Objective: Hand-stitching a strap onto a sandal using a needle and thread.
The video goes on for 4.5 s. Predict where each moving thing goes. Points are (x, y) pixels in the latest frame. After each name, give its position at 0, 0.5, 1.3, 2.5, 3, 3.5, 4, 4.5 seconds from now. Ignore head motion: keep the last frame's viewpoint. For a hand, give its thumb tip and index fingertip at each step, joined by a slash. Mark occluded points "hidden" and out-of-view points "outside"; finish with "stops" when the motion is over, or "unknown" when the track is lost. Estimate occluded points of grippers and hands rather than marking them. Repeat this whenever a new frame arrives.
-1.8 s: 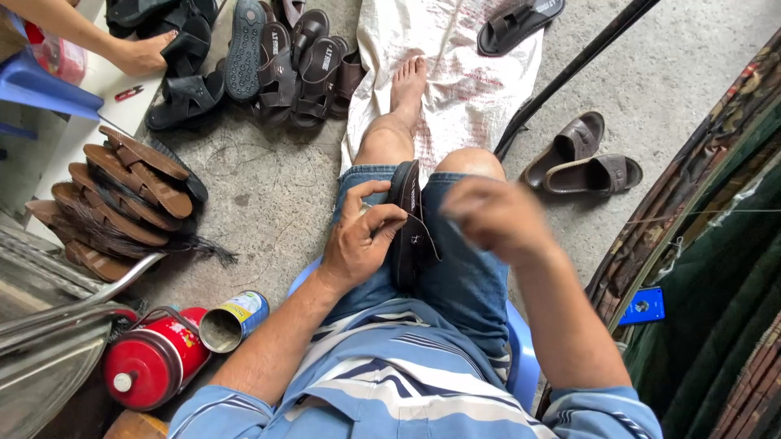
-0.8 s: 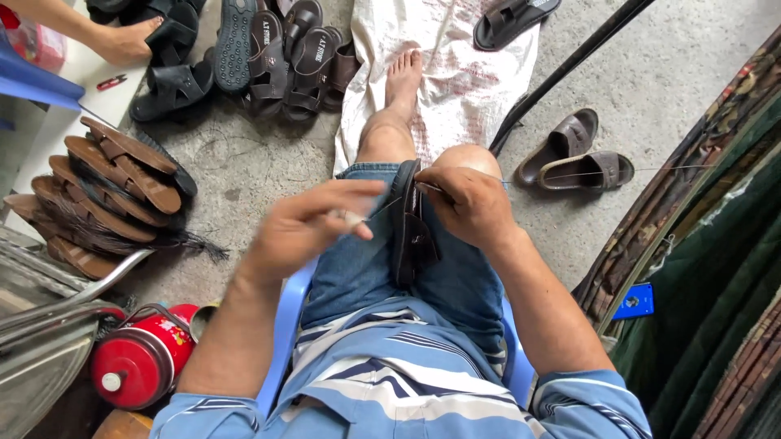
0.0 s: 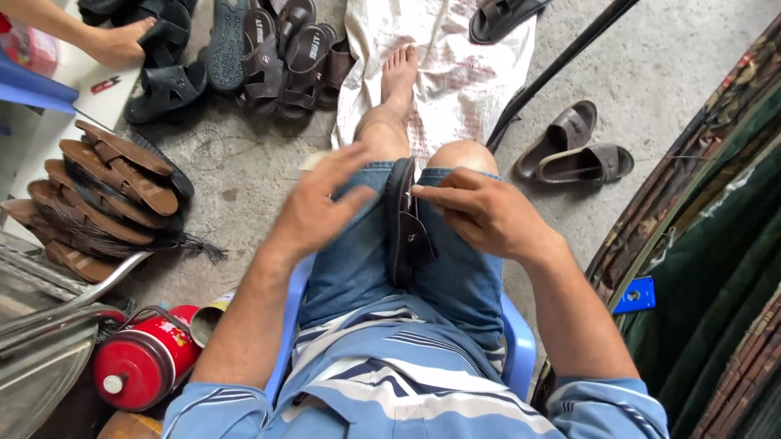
thin stitching thread: hidden hidden (381, 198) (422, 227) (421, 223) (417, 219) (413, 213) (421, 239)
left hand: (368, 195)/(368, 159) (402, 205)/(404, 163) (365, 216)/(370, 208) (419, 200)/(424, 186) (413, 204)/(418, 190) (399, 189)/(401, 183) (390, 208)/(395, 204) (388, 212)/(387, 202)
right hand: (440, 207)/(417, 191) (440, 206)/(412, 189) (429, 201)/(413, 190) (480, 207)/(445, 178) (434, 201)/(434, 184) (425, 186)/(420, 171) (413, 202)/(418, 205) outside/(763, 103)

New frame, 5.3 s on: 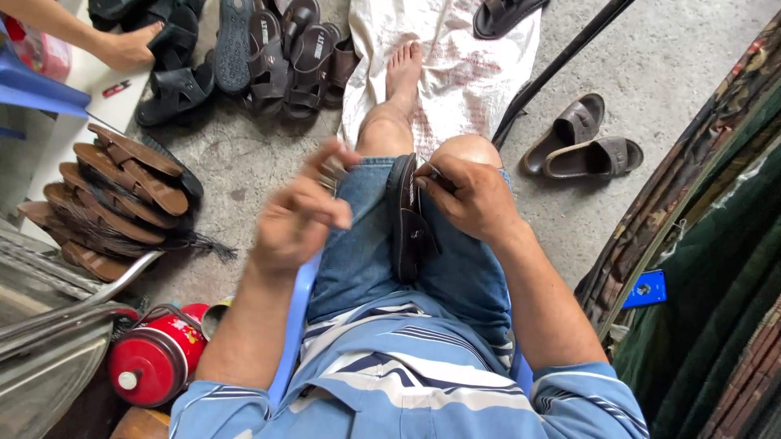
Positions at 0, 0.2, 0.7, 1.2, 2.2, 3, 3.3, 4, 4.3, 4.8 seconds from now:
dark brown slide sandal: (410, 219) (410, 221) (411, 228) (386, 225) (393, 204) (406, 203) stops
stitching awl needle: (437, 176) (439, 177) (438, 191) hidden hidden hidden hidden hidden hidden hidden
left hand: (307, 204)/(332, 217) (326, 183)/(342, 163) (384, 203)/(385, 176) (391, 249)/(373, 189) (372, 204)/(367, 170) (395, 202)/(400, 162) (398, 206)/(399, 163) (404, 203)/(403, 164) (383, 202)/(381, 179) (375, 241)/(378, 236)
right hand: (421, 183)/(422, 173) (419, 183)/(419, 172) (423, 189)/(418, 180) (398, 256)/(393, 244) (548, 183)/(544, 179) (426, 202)/(410, 190) (428, 199)/(404, 188) (428, 203)/(406, 191) (427, 204)/(409, 191) (430, 199)/(414, 192)

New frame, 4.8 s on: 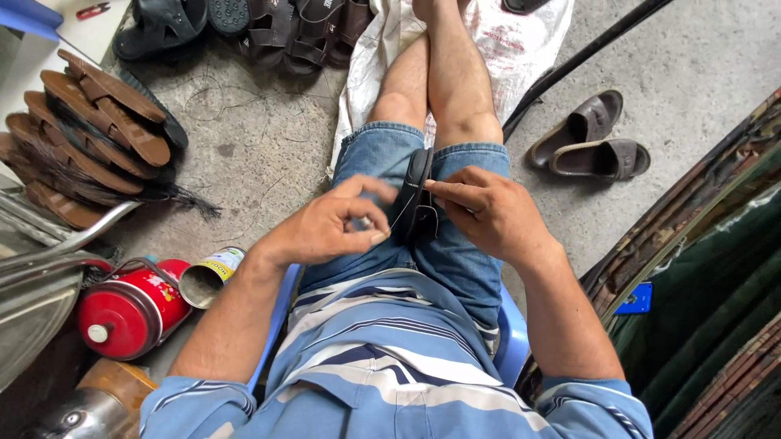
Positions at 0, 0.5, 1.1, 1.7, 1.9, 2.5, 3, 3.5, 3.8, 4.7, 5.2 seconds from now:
stitching awl needle: hidden hidden hidden (458, 192) (462, 192) (481, 194) (429, 200) (731, 220) (662, 213) (453, 190) hidden
thin stitching thread: (400, 212) (396, 187) (429, 215) (427, 214) (428, 215) (430, 214) (429, 213) (429, 212) (442, 199) hidden hidden
left hand: (380, 238)/(384, 232) (394, 204)/(389, 181) (426, 205)/(432, 185) (419, 192)/(423, 185) (418, 190)/(425, 184) (418, 187)/(423, 181) (405, 216)/(413, 214) (393, 207)/(394, 194) (387, 208)/(397, 196) (399, 201)/(406, 175) (334, 141)/(334, 146)
right hand: (443, 197)/(428, 188) (429, 203)/(416, 189) (485, 209)/(460, 181) (436, 195)/(436, 168) (435, 191)/(432, 166) (453, 191)/(458, 157) (423, 207)/(425, 198) outside (520, 196)/(528, 168) (444, 177)/(433, 169) (471, 219)/(459, 188)

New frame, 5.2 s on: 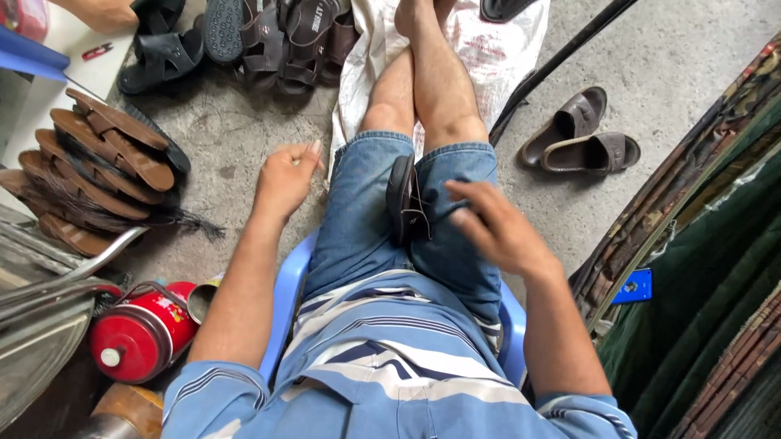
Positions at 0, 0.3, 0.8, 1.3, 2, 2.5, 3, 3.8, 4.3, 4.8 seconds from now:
thin stitching thread: hidden hidden hidden hidden (387, 200) (390, 187) (420, 211) (455, 188) (472, 177) (422, 203)
left hand: (323, 149)/(324, 154) (388, 190)/(394, 140) (398, 200)/(407, 161) (401, 201)/(409, 161) (368, 213)/(371, 206) (384, 197)/(384, 172) (409, 198)/(414, 175) (393, 211)/(399, 205) (392, 207)/(400, 205) (374, 200)/(384, 179)
right hand: (456, 211)/(443, 183) (438, 201)/(422, 186) (431, 198)/(410, 182) (436, 198)/(408, 185) (426, 193)/(414, 182) (415, 202)/(407, 184) (468, 204)/(443, 179) (413, 198)/(411, 191) (591, 179)/(599, 178) (457, 195)/(450, 177)

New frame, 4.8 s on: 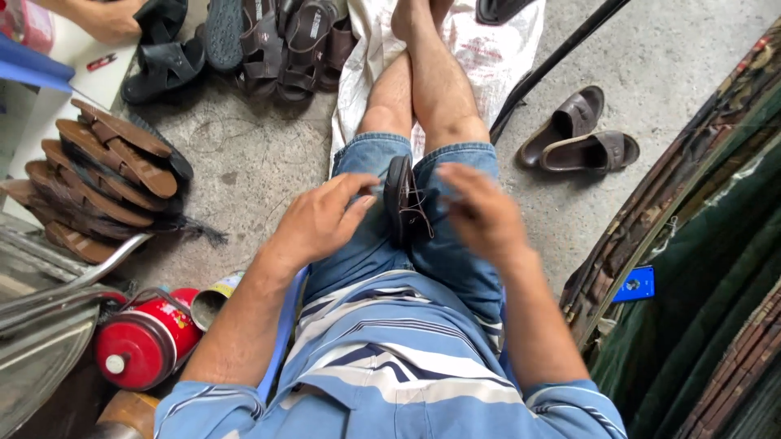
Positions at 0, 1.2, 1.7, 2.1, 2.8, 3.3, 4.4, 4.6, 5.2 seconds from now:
dark brown slide sandal: (404, 200) (399, 197) (400, 183) (393, 202) (383, 182) (389, 179) stops
left hand: (370, 200)/(380, 179) (375, 195)/(387, 177) (402, 202)/(394, 140) (392, 237)/(374, 186) (376, 210)/(365, 151) (335, 178)/(337, 150) (377, 203)/(378, 157) (375, 204)/(376, 159) (382, 201)/(379, 157)
right hand: (453, 194)/(446, 176) (409, 182)/(404, 175) (415, 189)/(410, 183) (401, 228)/(396, 223) (424, 255)/(417, 247) (473, 195)/(460, 164) (408, 193)/(379, 184) (410, 194)/(379, 184) (398, 193)/(383, 188)

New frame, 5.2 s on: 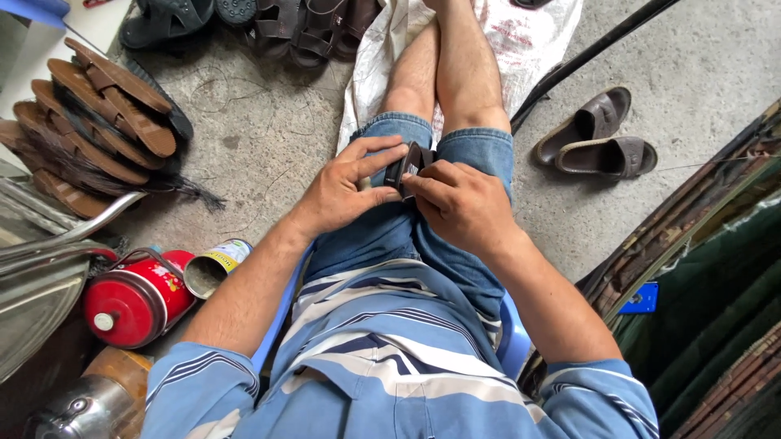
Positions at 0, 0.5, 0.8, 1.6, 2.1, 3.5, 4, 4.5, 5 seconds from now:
dark brown slide sandal: (409, 171) (408, 172) (407, 173) (413, 176) (413, 175) (409, 177) (395, 180) (397, 181) (409, 178)
stitching awl needle: hidden hidden hidden hidden (435, 189) hidden (404, 185) (412, 190) (427, 185)
thin stitching thread: hidden (380, 196) (391, 187) (403, 187) (410, 187) (424, 195) hidden hidden hidden
left hand: (400, 198)/(403, 150) (352, 214)/(358, 206) (382, 191)/(384, 181) (405, 201)/(412, 177) (400, 189)/(404, 184) (367, 205)/(372, 182) (332, 231)/(346, 240) (372, 201)/(372, 174) (314, 139)/(312, 136)
right hand: (419, 191)/(404, 185) (424, 192)/(409, 186) (419, 202)/(402, 188) (470, 211)/(434, 182) (413, 195)/(412, 166) (482, 180)/(474, 161) (403, 185)/(388, 173) (404, 185)/(392, 173) (434, 204)/(418, 179)

